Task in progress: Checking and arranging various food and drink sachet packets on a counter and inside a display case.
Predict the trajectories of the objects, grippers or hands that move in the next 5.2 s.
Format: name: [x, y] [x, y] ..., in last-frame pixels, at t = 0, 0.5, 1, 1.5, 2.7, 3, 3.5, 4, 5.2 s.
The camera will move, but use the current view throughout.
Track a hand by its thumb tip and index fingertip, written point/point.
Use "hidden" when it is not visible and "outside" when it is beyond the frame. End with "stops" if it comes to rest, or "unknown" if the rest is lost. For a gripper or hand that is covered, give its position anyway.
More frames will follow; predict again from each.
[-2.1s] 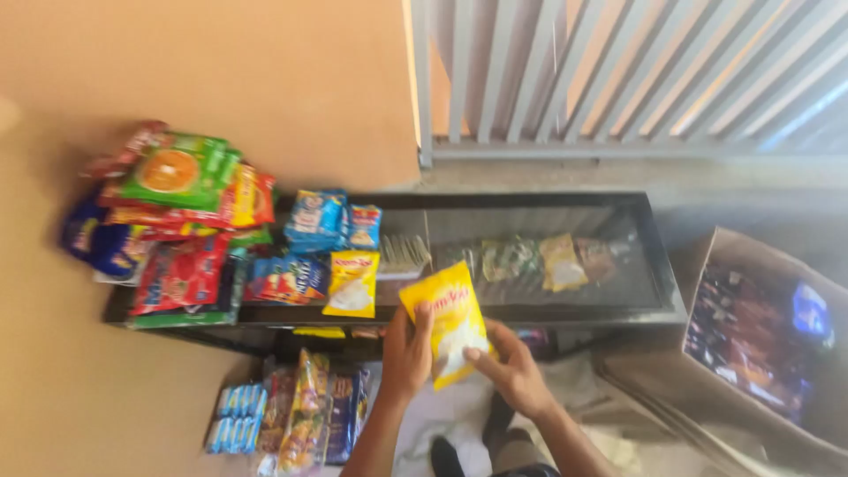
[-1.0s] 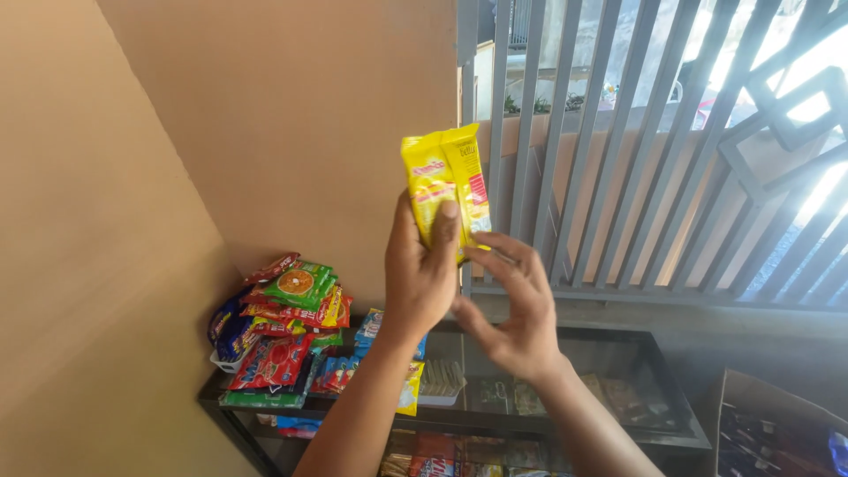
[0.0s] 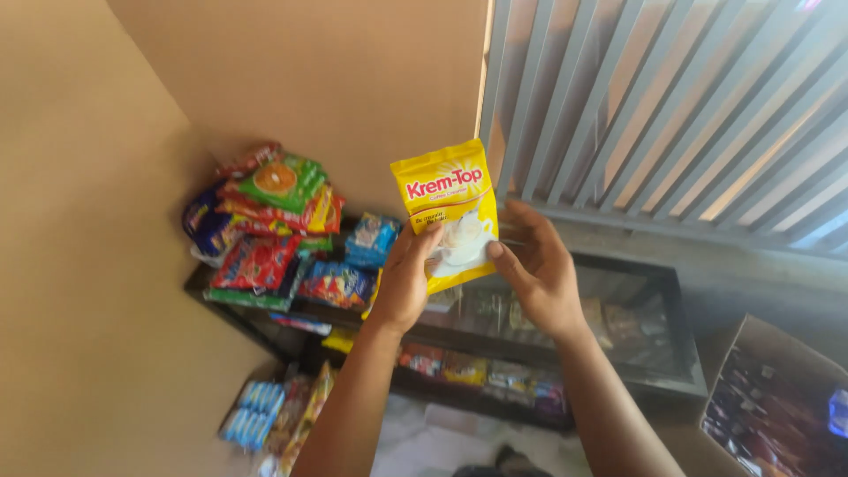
yellow Krem-Top creamer sachet: [447, 215] [485, 296] [462, 327] [393, 290] [388, 303] stops
yellow Krem-Top creamer sachet: [571, 315] [571, 315] [571, 315] [571, 315] [571, 315] [571, 315] [565, 323] [545, 370] [497, 136]
left hand: [433, 230]/[446, 213] [479, 293]/[470, 285] [448, 323]/[442, 320] [382, 290]/[371, 275] [526, 377]/[527, 374] [546, 351]/[547, 345] [557, 342]/[546, 337] [540, 361]/[535, 359] [470, 105]/[459, 76]
right hand: [497, 247]/[507, 206] [499, 302]/[500, 297] [472, 332]/[477, 325] [401, 292]/[411, 269] [544, 387]/[543, 382] [567, 336]/[575, 326] [575, 332]/[579, 336] [553, 377]/[551, 373] [502, 209]/[518, 166]

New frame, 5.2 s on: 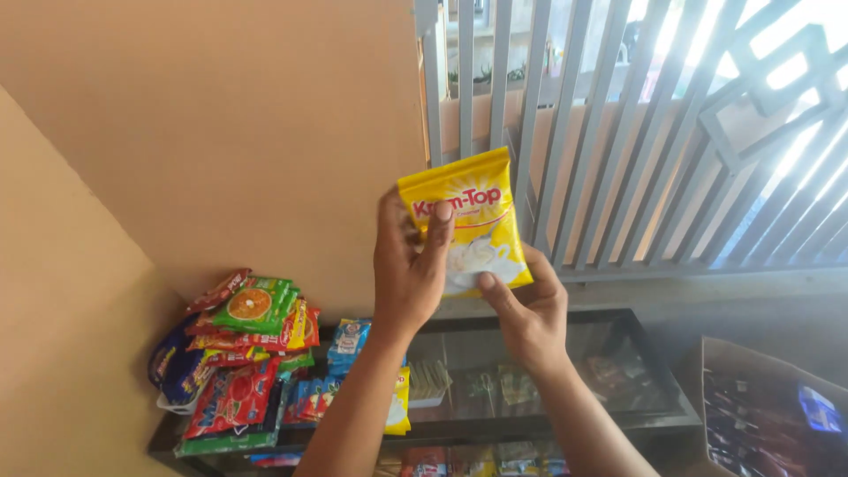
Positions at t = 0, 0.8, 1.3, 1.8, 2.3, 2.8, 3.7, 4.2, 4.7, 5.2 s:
yellow Krem-Top creamer sachet: [464, 223] [486, 217] [411, 309] [384, 363] [382, 357] [376, 384] stops
yellow Krem-Top creamer sachet: [560, 359] [560, 359] [560, 359] [560, 359] [560, 359] [560, 359] [560, 376] [543, 440] [496, 433] [491, 230]
left hand: [443, 207]/[427, 186] [451, 239]/[421, 194] [393, 315]/[404, 309] [372, 357]/[361, 346] [377, 359]/[365, 344] [502, 419]/[500, 404] [552, 396]/[540, 394] [528, 441]/[527, 438] [486, 405]/[492, 409] [481, 230]/[434, 191]
right hand: [485, 281]/[488, 244] [474, 274]/[512, 235] [427, 322]/[438, 288] [388, 364]/[398, 345] [387, 364]/[389, 347] [507, 441]/[504, 432] [568, 385]/[579, 381] [555, 455]/[555, 453] [517, 442]/[507, 425] [506, 279]/[518, 253]

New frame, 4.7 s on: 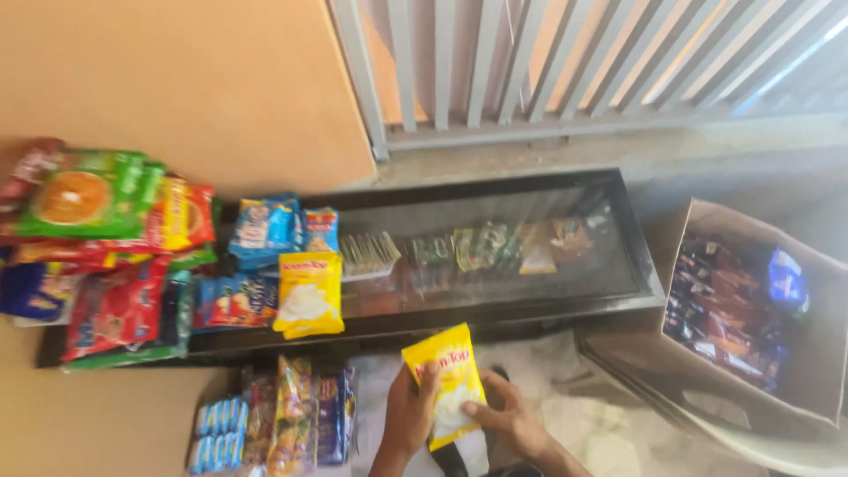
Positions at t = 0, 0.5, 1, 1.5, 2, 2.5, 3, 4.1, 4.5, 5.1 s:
yellow Krem-Top creamer sachet: [447, 384] [428, 184] [338, 170] [334, 121] [310, 255] [311, 283] [297, 292] [310, 307] stops
yellow Krem-Top creamer sachet: [537, 249] [537, 249] [537, 249] [537, 249] [537, 249] [537, 249] [537, 249] [519, 251] [518, 268] [497, 317]
left hand: [433, 366]/[442, 362] [319, 456]/[164, 224] unknown
right hand: [468, 407]/[459, 379] [449, 351]/[478, 289] unknown

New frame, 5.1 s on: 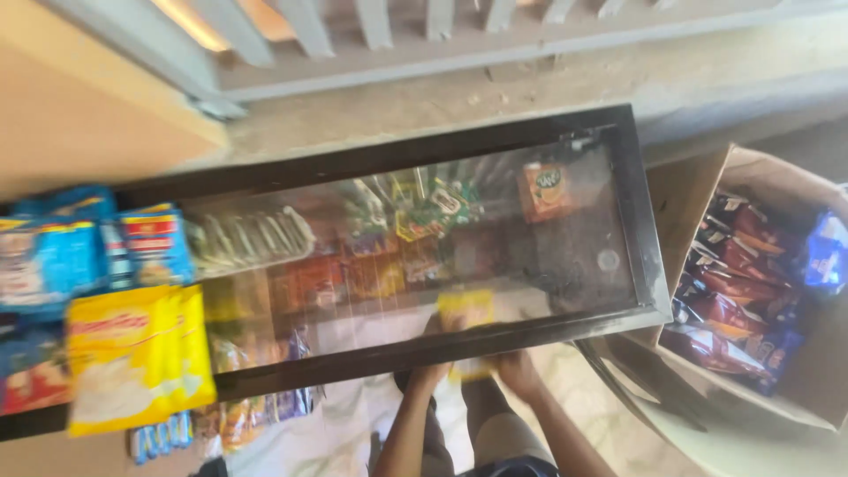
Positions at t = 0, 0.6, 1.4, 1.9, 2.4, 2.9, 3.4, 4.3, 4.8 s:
yellow Krem-Top creamer sachet: [468, 331] outside hidden hidden hidden hidden hidden outside outside
left hand: [459, 329]/[459, 319] outside unknown
right hand: [483, 342]/[479, 335] outside unknown

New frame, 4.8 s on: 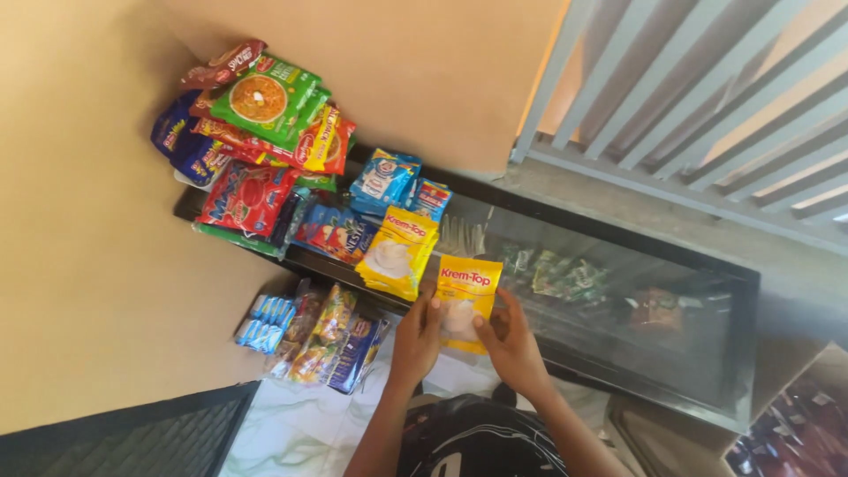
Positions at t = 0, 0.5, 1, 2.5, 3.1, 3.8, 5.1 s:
yellow Krem-Top creamer sachet: [465, 302] [412, 250] [410, 247] [416, 247] [420, 248] [427, 247] [406, 259]
left hand: [435, 300]/[441, 302] [387, 254]/[378, 236] [389, 245]/[383, 222] [397, 246]/[377, 213] [425, 281]/[385, 227] [423, 288]/[396, 223] [538, 322]/[537, 311]
right hand: [479, 320]/[494, 288] [409, 270]/[433, 245] [398, 262]/[427, 237] [462, 209]/[470, 206] [465, 194]/[470, 206] [430, 252]/[433, 254] [564, 337]/[575, 329]

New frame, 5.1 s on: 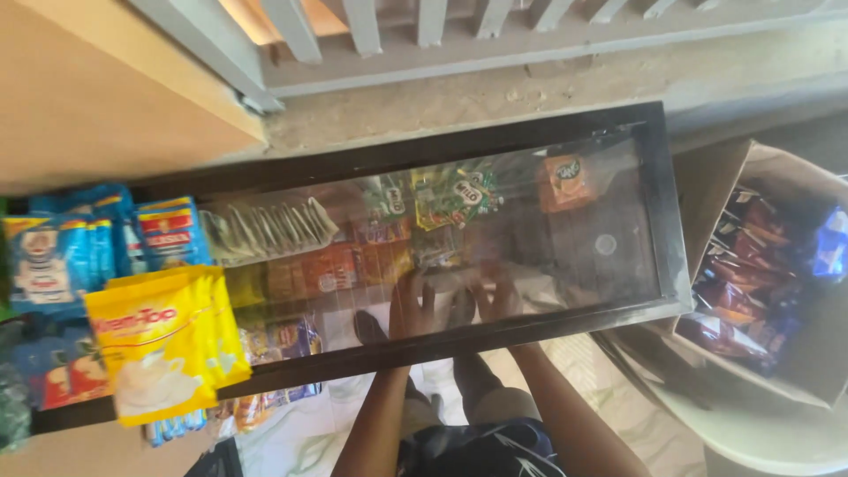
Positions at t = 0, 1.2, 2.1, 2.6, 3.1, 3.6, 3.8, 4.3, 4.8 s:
green Milo sachet: hidden [442, 378] hidden hidden hidden outside [346, 457] [278, 308] [253, 264]
left hand: [432, 287]/[426, 271] [440, 358]/[436, 358] unknown
right hand: [470, 287]/[479, 268] [454, 364]/[450, 357] unknown

